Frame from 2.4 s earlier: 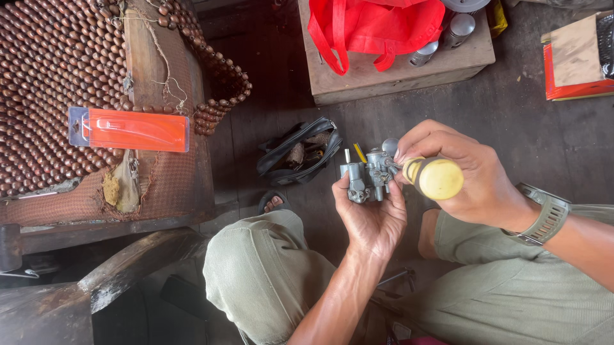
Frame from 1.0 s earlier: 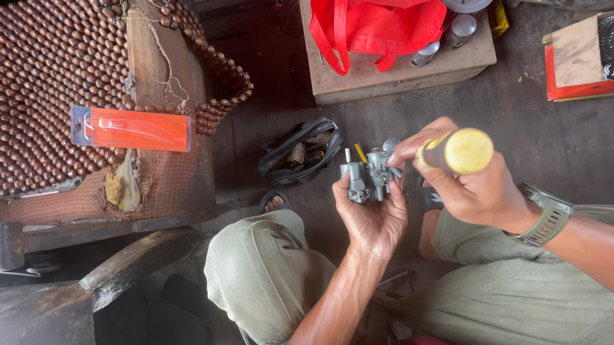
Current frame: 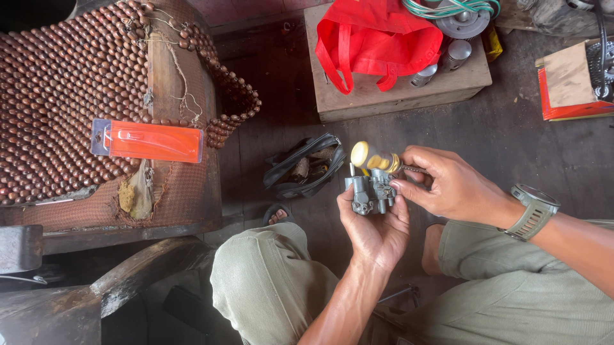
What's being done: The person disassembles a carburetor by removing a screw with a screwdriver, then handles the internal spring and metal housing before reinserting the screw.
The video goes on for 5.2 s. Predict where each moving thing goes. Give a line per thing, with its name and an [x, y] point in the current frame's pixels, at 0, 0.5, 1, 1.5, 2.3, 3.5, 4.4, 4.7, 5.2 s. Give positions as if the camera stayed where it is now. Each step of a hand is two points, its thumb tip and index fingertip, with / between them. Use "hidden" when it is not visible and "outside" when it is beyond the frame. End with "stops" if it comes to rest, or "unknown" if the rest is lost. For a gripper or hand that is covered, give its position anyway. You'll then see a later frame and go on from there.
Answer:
grey metal carburetor: [370, 192] [372, 194] [372, 194] [352, 185] [302, 201] [319, 196] [332, 178] [328, 173] [327, 181]
yellow and black screwdriver: [382, 161] [378, 177] [378, 174] [402, 128] [353, 175] [376, 134] [546, 149] [550, 145] [494, 128]
left hand: [350, 181]/[382, 180] [350, 180]/[379, 184] [349, 179]/[378, 182] [335, 180]/[361, 168] [281, 199]/[303, 197] [297, 195]/[326, 184] [306, 168]/[334, 151] [289, 155]/[327, 139] [277, 165]/[322, 149]
right hand: [400, 184]/[401, 176] [400, 185]/[394, 175] [398, 180]/[395, 173] [414, 152]/[410, 138] [358, 184]/[361, 176] [372, 146]/[388, 137] [515, 168]/[508, 158] [522, 156]/[512, 142] [474, 140]/[502, 101]

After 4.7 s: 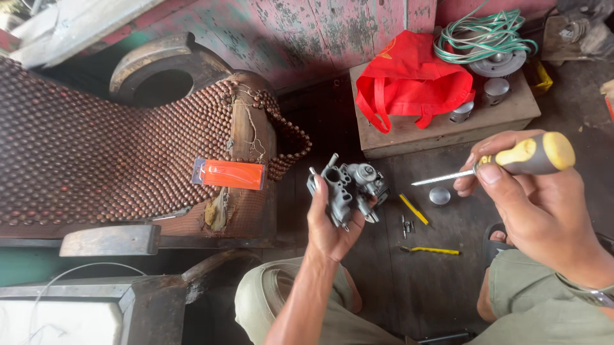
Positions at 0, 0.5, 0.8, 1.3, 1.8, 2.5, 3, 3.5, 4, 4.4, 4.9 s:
grey metal carburetor: [349, 192] [351, 199] [364, 209] [369, 212] [378, 211] [382, 208] [380, 206] [376, 204] [376, 205] [378, 207] [390, 212]
yellow and black screwdriver: [508, 161] [461, 150] [443, 154] [427, 174] [439, 169] [419, 156] [420, 138] [416, 134] [413, 136] [410, 142] [407, 158]
left hand: [319, 178]/[349, 167] [312, 186]/[348, 175] [332, 190]/[360, 175] [339, 189]/[366, 183] [349, 187]/[379, 184] [354, 185]/[381, 182] [352, 186]/[377, 180] [350, 185]/[370, 182] [348, 187]/[368, 184] [351, 190]/[370, 186] [362, 197]/[380, 191]
right hand: [486, 170]/[481, 160] [448, 160]/[464, 130] [426, 160]/[449, 137] [408, 184]/[432, 159] [417, 179]/[439, 155] [398, 169]/[428, 136] [405, 139]/[437, 112] [395, 136]/[428, 112] [392, 140]/[425, 114] [389, 150]/[419, 122] [392, 154]/[398, 147]

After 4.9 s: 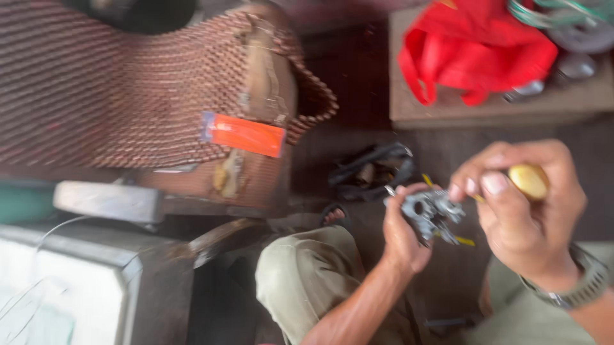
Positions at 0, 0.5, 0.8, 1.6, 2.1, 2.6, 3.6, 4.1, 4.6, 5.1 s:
grey metal carburetor: [431, 213] [424, 208] [423, 210] [489, 216] [484, 212] [472, 207] [459, 212] [469, 222] [479, 231] [476, 233]
yellow and black screwdriver: [513, 185] [475, 181] [477, 180] [611, 215] [563, 186] [548, 180] [543, 195] [569, 227] [569, 214] [570, 210]
left hand: [401, 189]/[425, 186] [396, 186]/[420, 186] [400, 185]/[426, 186] [462, 183]/[494, 189] [453, 184]/[481, 194] [442, 180]/[468, 188] [428, 185]/[460, 183] [438, 195]/[466, 199] [450, 203]/[475, 211] [448, 204]/[481, 209]
right hand: [492, 175]/[501, 165] [452, 172]/[464, 164] [455, 172]/[465, 168] [576, 208]/[610, 192] [531, 189]/[582, 164] [515, 193]/[599, 167] [523, 217]/[608, 184] [536, 233]/outside [537, 219]/outside [541, 212]/outside

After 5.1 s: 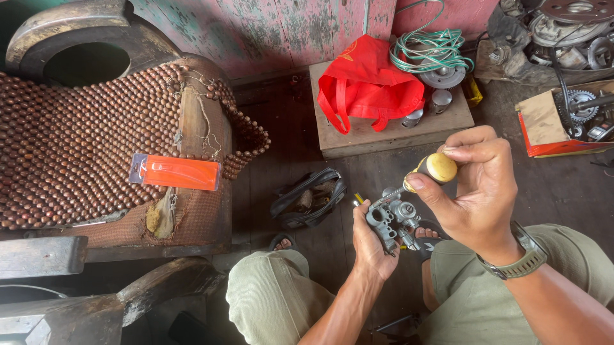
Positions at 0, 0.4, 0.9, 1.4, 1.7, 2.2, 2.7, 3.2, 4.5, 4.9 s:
yellow and black screwdriver: [428, 172] [425, 171] [417, 173] [405, 184] [408, 185] [406, 185] [401, 184] [408, 184] [405, 179] [402, 187]
right hand: [413, 179]/[455, 156] [413, 179]/[453, 155] [411, 184]/[435, 156] [406, 196]/[409, 164] [399, 195]/[414, 164] [407, 193]/[419, 161] [421, 190]/[407, 168] [409, 188]/[418, 164] [414, 184]/[420, 162] [409, 194]/[412, 175]

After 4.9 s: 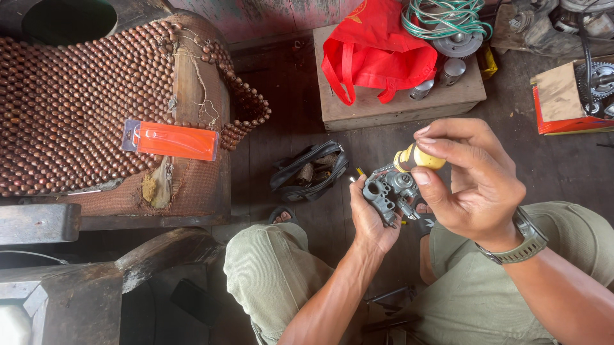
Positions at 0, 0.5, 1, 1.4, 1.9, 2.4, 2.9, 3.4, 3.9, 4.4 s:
yellow and black screwdriver: [414, 158] [406, 169] [410, 163] [413, 159] [412, 160] [417, 158] [423, 156] [416, 160] [413, 159] [427, 158]
right hand: [422, 166]/[427, 146] [411, 183]/[416, 160] [418, 173]/[429, 156] [423, 166]/[432, 150] [423, 168]/[432, 152] [431, 163]/[436, 144] [439, 163]/[445, 142] [428, 167]/[433, 148] [410, 177]/[424, 145] [442, 164]/[434, 136]

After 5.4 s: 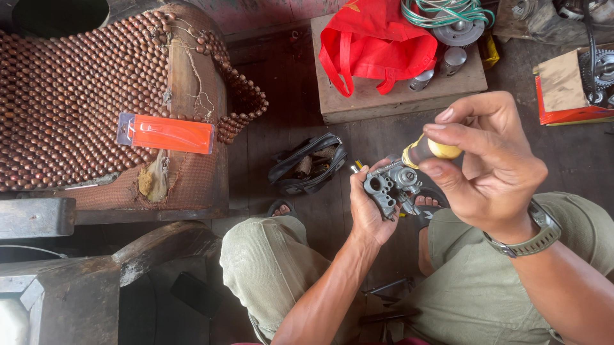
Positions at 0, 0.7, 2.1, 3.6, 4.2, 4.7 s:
yellow and black screwdriver: [424, 149] [423, 145] [417, 134] [409, 136] [412, 133] [405, 139]
right hand: [431, 161]/[434, 130] [451, 159]/[438, 119] [407, 159]/[448, 82] [392, 163]/[385, 154] [385, 164]/[389, 151] [384, 168]/[383, 154]

